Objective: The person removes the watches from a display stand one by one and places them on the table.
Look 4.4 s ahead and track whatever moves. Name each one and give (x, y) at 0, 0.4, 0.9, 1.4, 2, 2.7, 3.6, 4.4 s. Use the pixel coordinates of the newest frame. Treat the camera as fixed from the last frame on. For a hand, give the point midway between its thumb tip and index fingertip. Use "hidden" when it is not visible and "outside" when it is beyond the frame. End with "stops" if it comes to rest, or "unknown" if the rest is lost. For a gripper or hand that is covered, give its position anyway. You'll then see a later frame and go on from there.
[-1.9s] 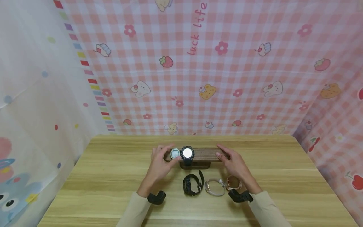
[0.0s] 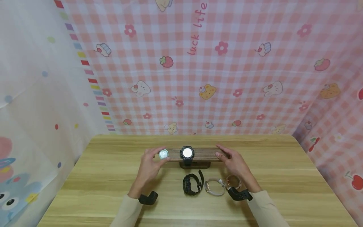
pale mint digital watch: (163, 154) (159, 156) (155, 162) (158, 170) (165, 177) (172, 182) stops
left hand: (168, 152) (163, 152) (160, 158) (163, 166) (170, 173) (177, 178) (179, 182) (180, 179)

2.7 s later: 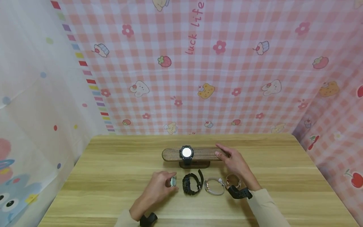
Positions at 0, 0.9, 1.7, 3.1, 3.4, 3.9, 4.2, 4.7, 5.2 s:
black round-faced watch: (187, 153) (187, 153) (187, 153) (186, 153) (186, 153) (186, 153) (186, 153) (182, 153) (178, 153)
left hand: (176, 178) (179, 182) (179, 179) (185, 150) (187, 151) (188, 152) (187, 152) (184, 152) (180, 151)

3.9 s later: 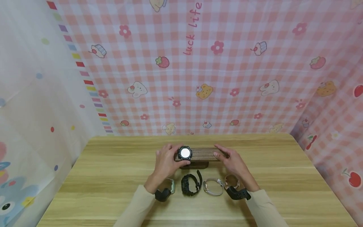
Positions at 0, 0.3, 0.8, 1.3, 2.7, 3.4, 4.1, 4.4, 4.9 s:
black round-faced watch: (185, 153) (184, 154) (181, 154) (176, 154) (161, 155) (149, 160) (143, 167) (142, 171) (142, 179)
left hand: (186, 152) (185, 152) (183, 152) (178, 152) (164, 153) (152, 158) (147, 164) (146, 167) (147, 175)

